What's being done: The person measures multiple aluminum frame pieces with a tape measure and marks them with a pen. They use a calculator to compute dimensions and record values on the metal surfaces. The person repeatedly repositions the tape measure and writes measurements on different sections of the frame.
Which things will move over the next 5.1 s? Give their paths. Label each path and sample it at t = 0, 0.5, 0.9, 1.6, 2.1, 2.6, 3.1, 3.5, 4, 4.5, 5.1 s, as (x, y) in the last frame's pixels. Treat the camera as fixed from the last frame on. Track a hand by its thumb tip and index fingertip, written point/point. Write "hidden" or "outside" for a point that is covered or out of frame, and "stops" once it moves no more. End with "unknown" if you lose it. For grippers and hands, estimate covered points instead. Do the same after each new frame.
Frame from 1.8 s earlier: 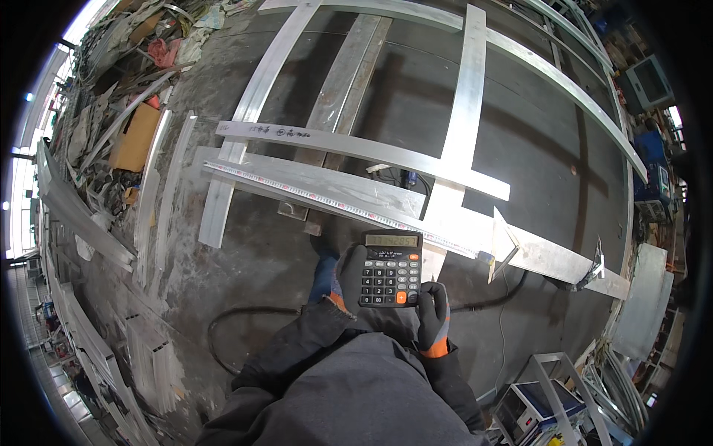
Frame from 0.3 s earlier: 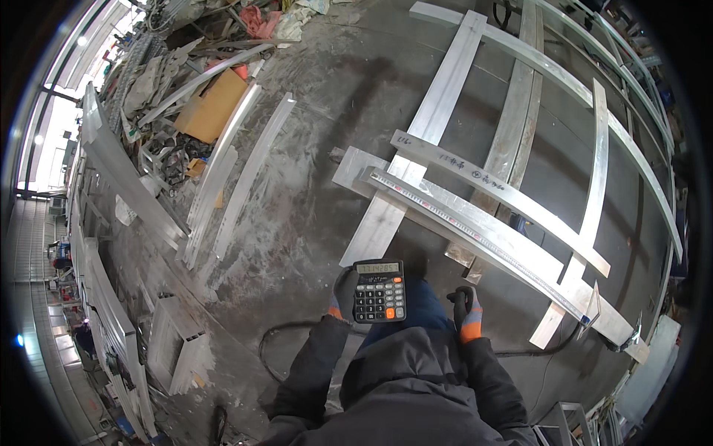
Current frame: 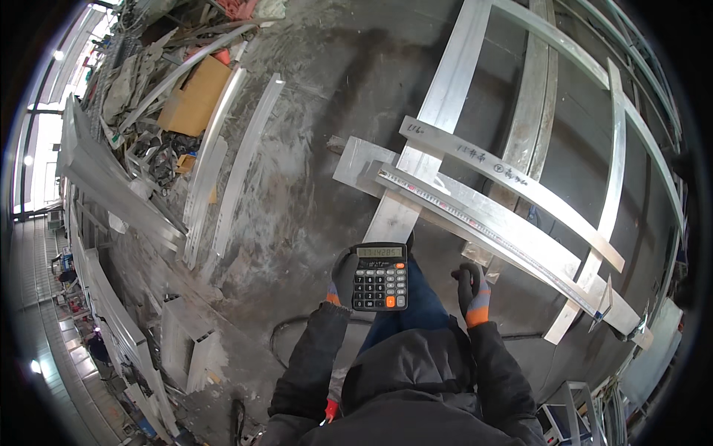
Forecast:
black desktop calculator with orange keys: (380, 278) (374, 256) (366, 239) (374, 230) (375, 233) (375, 233) (375, 234) (376, 239) (387, 240) stops
short red wooden pencil: hidden hidden (416, 222) (415, 210) (412, 212) (411, 211) (412, 212) (413, 220) (467, 271) hidden hidden
left hand: (356, 256)/(364, 249) (353, 229)/(354, 222) (360, 208)/(364, 195) (370, 207)/(373, 181) (373, 212)/(387, 186) (375, 212)/(387, 186) (373, 213)/(387, 186) (374, 216)/(384, 195) (378, 219)/(380, 205) unknown
right hand: (464, 270)/(462, 266) (430, 209)/(424, 205) (417, 222)/(419, 217) (411, 208)/(417, 198) (411, 210)/(412, 201) (411, 209)/(411, 200) (407, 211)/(410, 201) (409, 217)/(412, 208) (466, 257)/(467, 244) outside outside

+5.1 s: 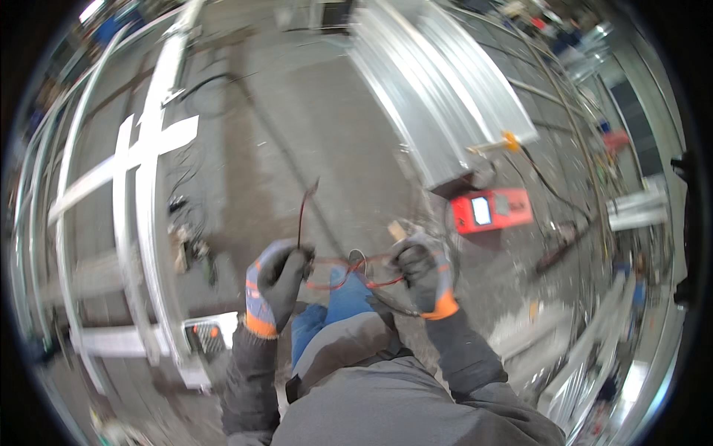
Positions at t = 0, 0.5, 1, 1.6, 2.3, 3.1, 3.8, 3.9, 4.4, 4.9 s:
black desktop calculator with orange keys: (205, 337) (205, 337) (205, 337) (205, 337) (205, 337) (205, 337) (205, 337) (205, 337) (207, 341) (134, 336)
red-framed eyeglasses: (351, 271) (444, 260) (505, 222) hidden hidden hidden hidden hidden hidden hidden
left hand: (297, 264)/(307, 261) (433, 244)/(434, 237) (413, 258)/(407, 258) (388, 266)/(380, 261) unknown
right hand: (403, 262)/(397, 258) (457, 272)/(453, 269) (503, 223)/(507, 222) (443, 231)/(441, 230) (246, 235)/(247, 239) (199, 256)/(203, 259) (216, 260)/(217, 263) (218, 267)/(220, 267) (197, 248)/(198, 248) (132, 291)/(140, 300)

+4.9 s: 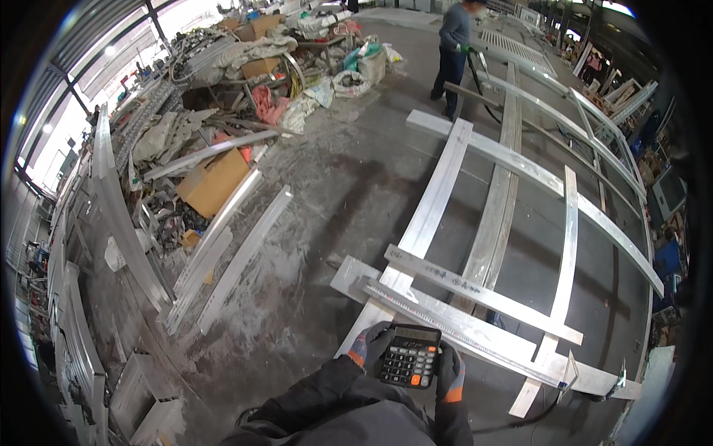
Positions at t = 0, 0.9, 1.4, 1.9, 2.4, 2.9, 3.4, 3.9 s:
black desktop calculator with orange keys: (410, 357) (412, 360) (387, 345) (380, 310) (386, 307) (384, 318) (375, 325) (367, 335)
left hand: (393, 333)/(398, 328) (393, 340)/(403, 338) (363, 325)/(369, 325) (356, 283)/(367, 294) (354, 283)/(360, 292) (350, 284)/(356, 288) (354, 287)/(360, 288) (357, 305)/(366, 308)
right hand: (447, 350)/(436, 343) (442, 362)/(435, 355) (435, 376)/(431, 372) (511, 411)/(507, 414) (539, 390)/(533, 392) (545, 392)/(537, 392) (497, 382)/(496, 383) (471, 399)/(469, 399)

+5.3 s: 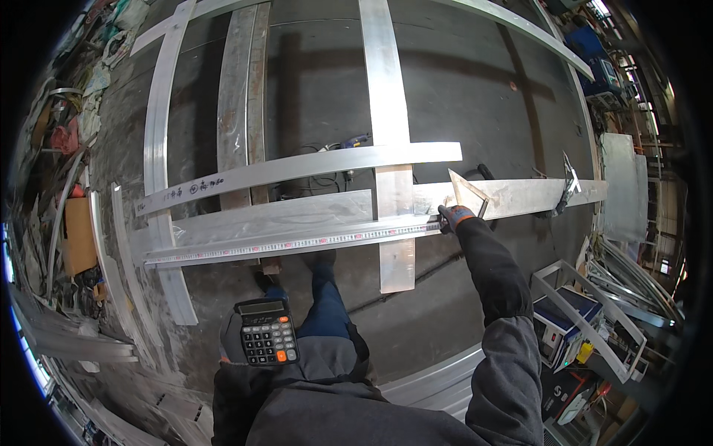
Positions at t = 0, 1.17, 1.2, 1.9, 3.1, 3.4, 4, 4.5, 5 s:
black desktop calculator with orange keys: (267, 332) (180, 362) (180, 363) (191, 361) (185, 348) (175, 343) (146, 345) (150, 340) (153, 338)
left hand: (262, 329)/(272, 316) (157, 345)/(164, 337) (157, 346)/(165, 338) (170, 341)/(187, 337) (155, 335)/(188, 320) (149, 331)/(175, 319) (131, 327)/(143, 325) (134, 315)/(150, 320) (133, 318)/(155, 319)
right hand: (439, 217)/(445, 218) (179, 353)/(179, 334) (177, 345)/(177, 330) (189, 337)/(196, 348) (225, 320)/(226, 311) (214, 320)/(213, 319) (207, 334)/(213, 326) (191, 333)/(192, 326) (184, 331)/(183, 326)

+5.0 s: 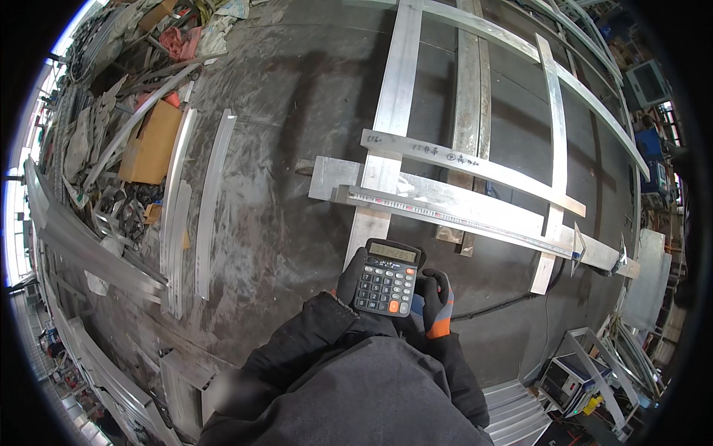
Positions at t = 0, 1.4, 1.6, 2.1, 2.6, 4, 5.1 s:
black desktop calculator with orange keys: (388, 279) (371, 251) stops
short red wooden pencil: hidden (414, 239) (414, 239) (409, 243) (411, 246) (411, 248) (399, 267)
left hand: (366, 246)/(404, 256) (345, 232)/(374, 231) (349, 235)/(371, 233) (350, 234)/(378, 234) (351, 231)/(380, 234) (349, 233)/(376, 230) (350, 235)/(372, 234)
right hand: (429, 279)/(424, 273) (413, 236)/(410, 233) (413, 233)/(410, 233) (410, 238)/(406, 237) (411, 240)/(406, 240) (410, 245)/(405, 242) (391, 271)/(388, 259)

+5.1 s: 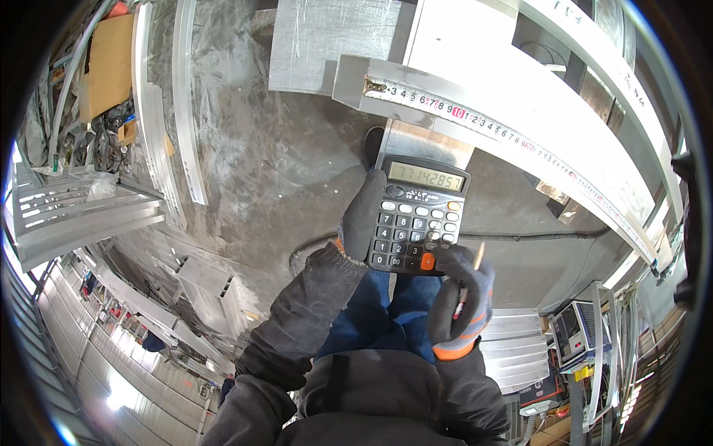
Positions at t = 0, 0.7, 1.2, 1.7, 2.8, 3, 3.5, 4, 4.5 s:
short red wooden pencil: (468, 282) (438, 269) (436, 296) (408, 254) (450, 294) (459, 291) (446, 270) (417, 255) (470, 285)
left hand: (371, 169)/(421, 172) (372, 174)/(414, 171) (374, 174)/(415, 174) (372, 172)/(408, 168) (365, 170)/(406, 172) (371, 170)/(414, 173) (373, 169)/(423, 173) (375, 170)/(417, 167) (375, 171)/(414, 171)
right hand: (448, 278)/(449, 262) (418, 275)/(415, 256) (420, 303)/(415, 291) (396, 276)/(396, 243) (437, 300)/(437, 283) (443, 293)/(440, 274) (429, 281)/(422, 259) (414, 276)/(402, 248) (443, 284)/(446, 267)

